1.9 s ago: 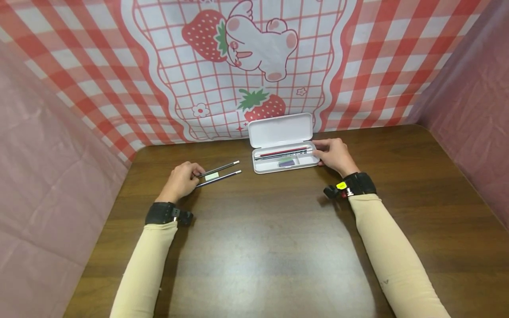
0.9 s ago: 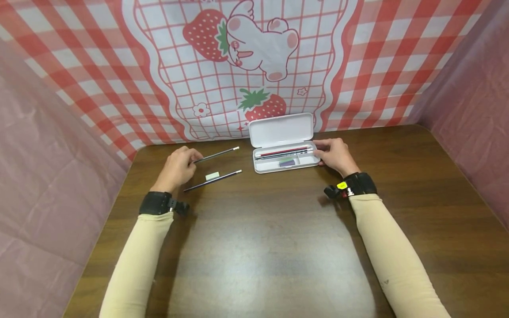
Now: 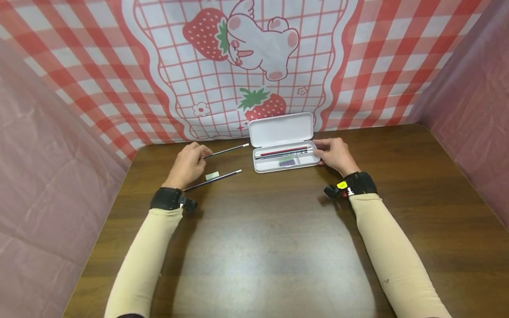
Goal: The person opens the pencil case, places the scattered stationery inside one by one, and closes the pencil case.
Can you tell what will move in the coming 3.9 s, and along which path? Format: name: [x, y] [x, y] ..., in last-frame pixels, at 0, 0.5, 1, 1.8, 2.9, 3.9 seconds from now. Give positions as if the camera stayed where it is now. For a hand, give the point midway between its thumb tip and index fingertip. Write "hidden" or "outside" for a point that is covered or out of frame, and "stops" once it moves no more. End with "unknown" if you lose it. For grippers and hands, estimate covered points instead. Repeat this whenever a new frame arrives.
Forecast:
dark pencil with white end: [220, 153] [230, 153] [244, 149] [264, 148] [281, 147] [283, 148]
left hand: [212, 157] [224, 157] [236, 152] [254, 150] [270, 148] [274, 150]

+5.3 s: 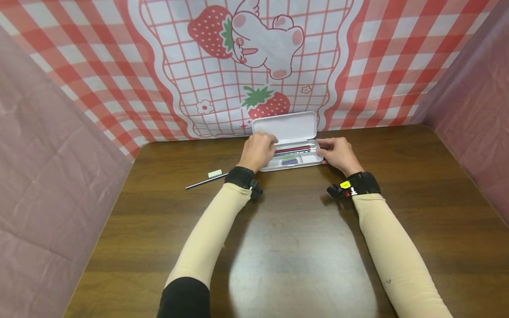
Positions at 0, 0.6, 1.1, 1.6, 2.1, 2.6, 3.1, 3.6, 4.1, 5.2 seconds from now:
left hand: [279, 143] [276, 147] [274, 154] [273, 156] [263, 162] [251, 166] [239, 166] [231, 164] [227, 167] [224, 173]

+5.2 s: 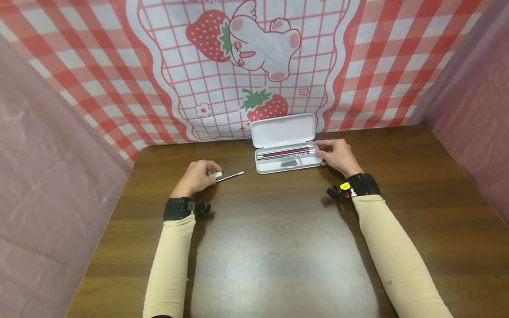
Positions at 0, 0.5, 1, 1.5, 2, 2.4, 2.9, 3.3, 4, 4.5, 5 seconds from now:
pale green eraser: [216, 175] [215, 175] [215, 175] [213, 162] [212, 158] [215, 156] [224, 151] [234, 151] [253, 151] [263, 149] [264, 153]
left hand: [223, 176] [224, 175] [223, 174] [221, 162] [220, 158] [222, 156] [231, 152] [242, 151] [260, 152] [270, 149] [271, 153]

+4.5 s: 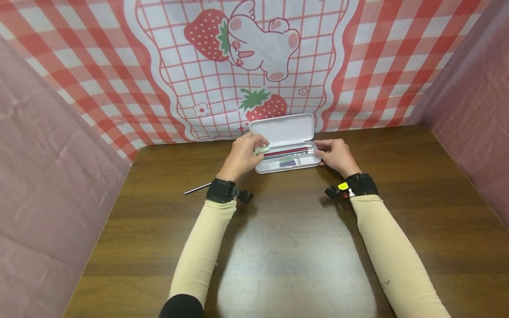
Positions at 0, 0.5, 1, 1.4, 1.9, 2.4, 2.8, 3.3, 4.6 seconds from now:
pale green eraser: [262, 149] [263, 153] [267, 159] [268, 163] [268, 165] stops
left hand: [268, 149] [270, 153] [275, 162] [275, 164] [274, 165] [275, 165] [274, 165] [273, 164] [258, 152]

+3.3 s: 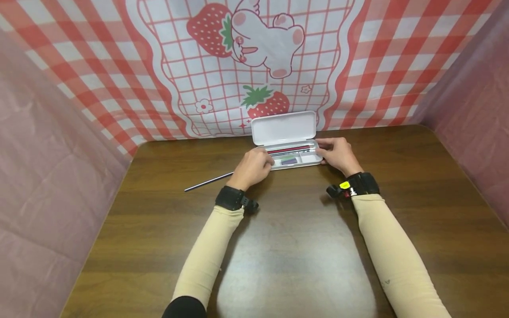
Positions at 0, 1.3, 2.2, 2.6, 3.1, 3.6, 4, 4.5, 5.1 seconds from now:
dark pencil with white end: [213, 180] [213, 180] [213, 180] [213, 180] [213, 180] [220, 180] [220, 180] [220, 179] [220, 170]
left hand: [275, 162] [260, 149] [227, 163] [221, 164] [225, 173] [223, 180] [223, 180] [223, 181] [218, 172]

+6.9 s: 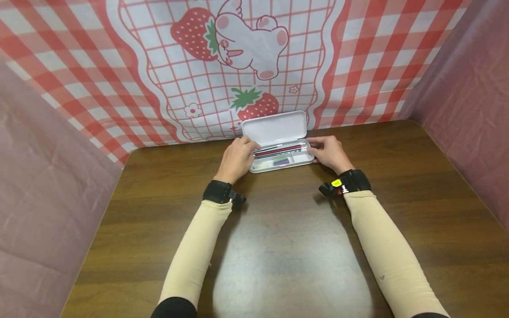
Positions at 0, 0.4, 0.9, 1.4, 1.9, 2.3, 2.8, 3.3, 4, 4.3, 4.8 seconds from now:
dark pencil with white end: [257, 150] [269, 149] [276, 149] stops
left hand: [259, 150] [271, 149] [280, 147] [283, 150] [284, 149] [283, 149] [269, 146] [254, 150] [258, 160] stops
right hand: [310, 145] [310, 145] [310, 145] [310, 145] [310, 145] [310, 145] [311, 145] [310, 145] [310, 145] [310, 145] [304, 126]

